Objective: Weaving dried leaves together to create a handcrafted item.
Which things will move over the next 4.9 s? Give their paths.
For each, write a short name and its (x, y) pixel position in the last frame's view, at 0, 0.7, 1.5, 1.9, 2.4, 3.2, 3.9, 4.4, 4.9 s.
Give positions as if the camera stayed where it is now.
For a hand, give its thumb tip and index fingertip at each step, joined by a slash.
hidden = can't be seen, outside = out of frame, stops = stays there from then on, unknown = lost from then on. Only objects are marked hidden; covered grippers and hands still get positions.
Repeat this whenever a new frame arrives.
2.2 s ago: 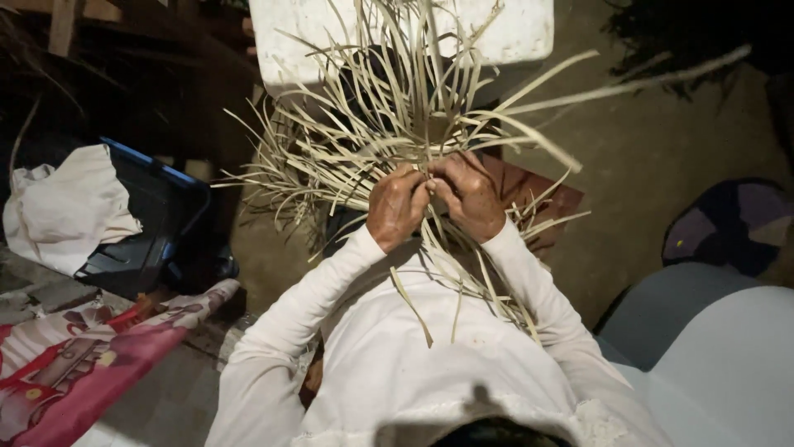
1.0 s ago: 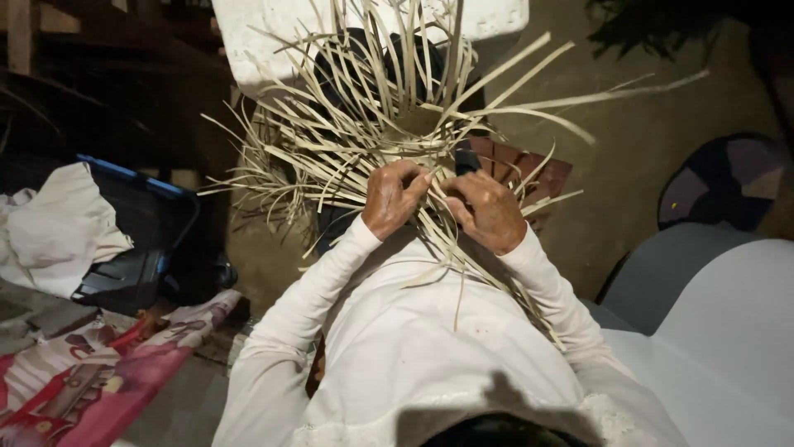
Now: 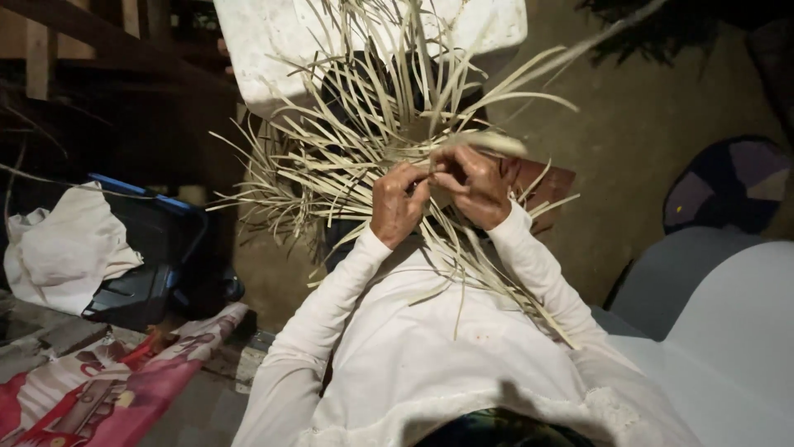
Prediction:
right hand: (431, 172)/(432, 161) (453, 201)/(459, 199) (447, 168)/(457, 159) (436, 201)/(449, 197) (450, 197)/(460, 195) (459, 168)/(472, 162) (493, 221)/(476, 199) (446, 199)/(442, 177) (437, 183)/(437, 170)

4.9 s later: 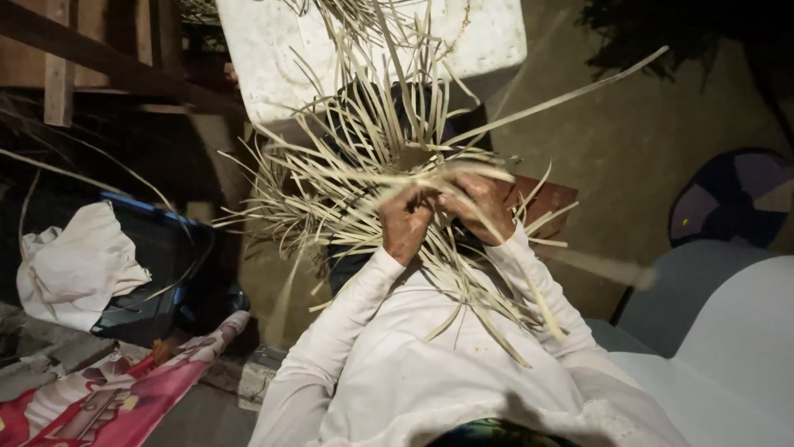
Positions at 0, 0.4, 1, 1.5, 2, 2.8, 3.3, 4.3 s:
left hand: (434, 193)/(432, 184) (435, 189)/(410, 166) (428, 179)/(398, 210) (337, 214)/(329, 216) (409, 185)/(392, 191) (417, 194)/(411, 207) (426, 200)/(426, 202) (431, 202)/(437, 205)
right hand: (436, 200)/(436, 187) (538, 207)/(540, 178) (438, 219)/(437, 207) (439, 217)/(431, 207) (441, 218)/(432, 207) (438, 206)/(433, 192) (434, 193)/(431, 196) (440, 199)/(433, 190)

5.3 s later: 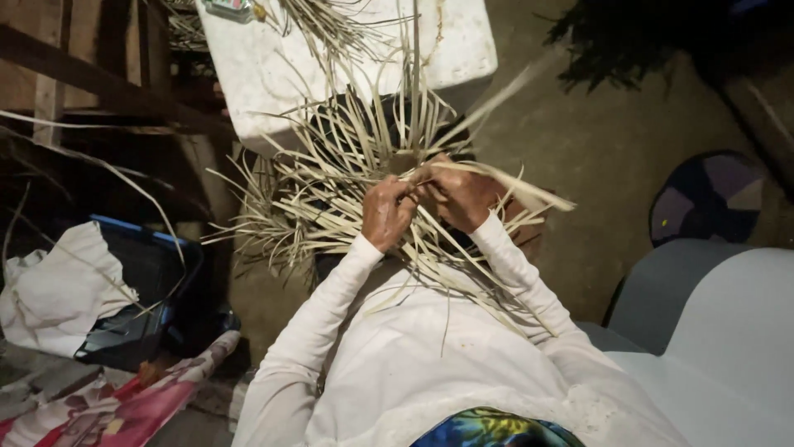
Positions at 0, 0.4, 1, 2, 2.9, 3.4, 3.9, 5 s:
left hand: (413, 197)/(411, 198) (417, 196)/(415, 206) (407, 192)/(408, 200) (420, 188)/(409, 198) (406, 192)/(390, 205) (391, 200)/(390, 208) (393, 201)/(392, 205) (403, 191)/(405, 200)
right hand: (412, 186)/(415, 185) (440, 200)/(434, 189) (505, 201)/(481, 185) (423, 189)/(416, 180) (366, 268)/(364, 264) (438, 199)/(431, 184) (417, 199)/(405, 175) (430, 213)/(415, 196)

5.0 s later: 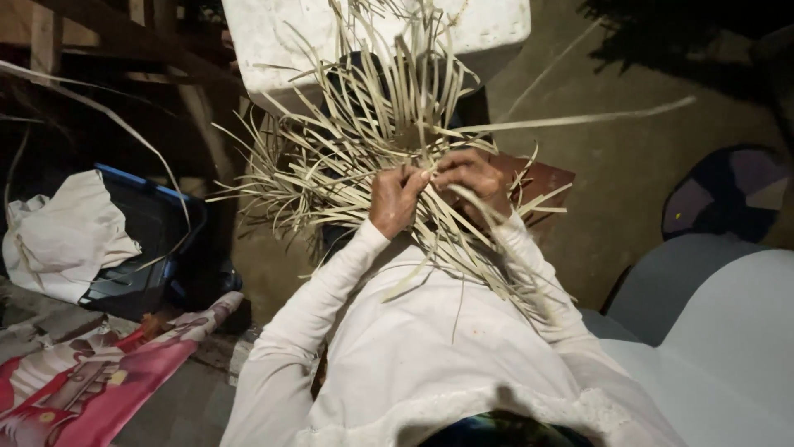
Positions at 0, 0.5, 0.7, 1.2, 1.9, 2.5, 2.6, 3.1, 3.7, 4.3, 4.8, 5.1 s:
partly woven dried-leaf craft: (413, 156) (413, 154) (413, 151) (418, 150) (423, 154) (424, 156) (424, 156) (423, 154) (426, 156) (431, 160) (421, 164) (420, 162)
left hand: (424, 175)/(425, 184) (426, 172)/(426, 175) (422, 170)/(420, 182) (433, 171)/(430, 174) (428, 169)/(431, 179) (436, 177)/(430, 185) (433, 173)/(430, 171) (434, 168)/(430, 177) (444, 177)/(437, 151) (450, 164)/(435, 155) (415, 184)/(411, 181) (415, 175)/(409, 186)
right hand: (452, 201)/(437, 181) (437, 159)/(432, 159) (444, 186)/(432, 185) (441, 161)/(438, 150) (462, 182)/(440, 167) (452, 165)/(452, 170) (455, 174)/(457, 179) (448, 198)/(447, 185) (448, 185)/(451, 176) (462, 180)/(457, 166) (452, 189)/(446, 166) (450, 192)/(444, 164)

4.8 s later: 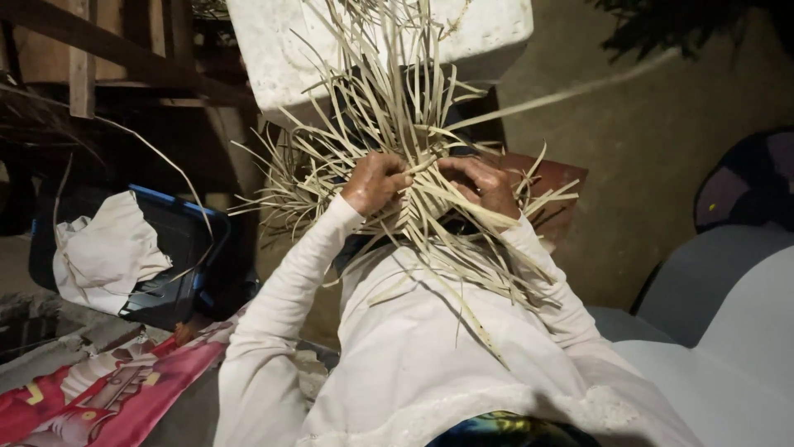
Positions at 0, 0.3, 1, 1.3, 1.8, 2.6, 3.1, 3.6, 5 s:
left hand: (413, 182)/(409, 179) (412, 173)/(407, 184) (403, 189)/(411, 181) (406, 183)/(402, 184) (420, 186)/(418, 193) (423, 180)/(431, 183) (432, 182)/(429, 189) (419, 176)/(429, 178) (430, 173)/(427, 171)
right hand: (448, 184)/(440, 162) (447, 188)/(439, 160) (445, 170)/(427, 166) (437, 171)/(425, 177) (437, 192)/(424, 193) (448, 176)/(434, 179) (449, 174)/(437, 166) (438, 179)/(440, 166) (448, 167)/(443, 161)

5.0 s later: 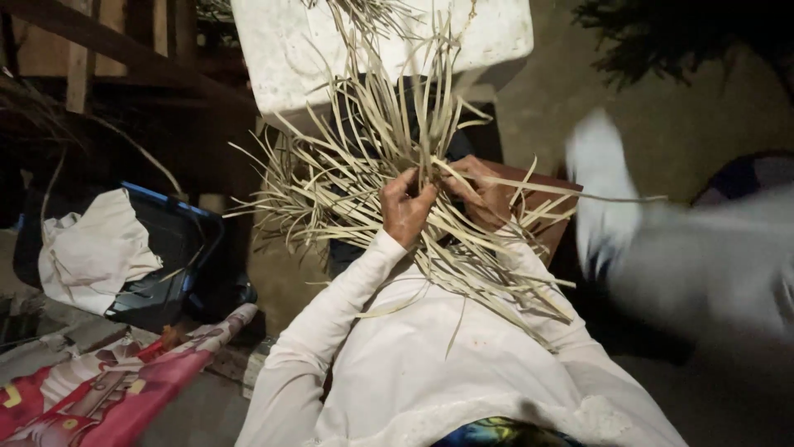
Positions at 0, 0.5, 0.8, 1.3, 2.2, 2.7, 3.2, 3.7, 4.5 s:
partly woven dried-leaf craft: (419, 168) (421, 168) (418, 169) (422, 172) (415, 188) (420, 188) (419, 187) (423, 184) (412, 180)
left hand: (434, 184)/(431, 182) (434, 187)/(433, 149) (426, 180)/(399, 136) (431, 162)/(409, 146) (393, 154)/(392, 124) (284, 148)/(265, 151) (405, 183)/(407, 183) (423, 192)/(402, 202) (418, 190)/(408, 202)
right hand: (451, 178)/(445, 173) (446, 187)/(448, 175) (455, 198)/(461, 191) (444, 195)/(444, 177) (430, 214)/(425, 203) (437, 211)/(427, 197) (430, 211)/(422, 203) (433, 211)/(427, 203) (436, 193)/(433, 184)

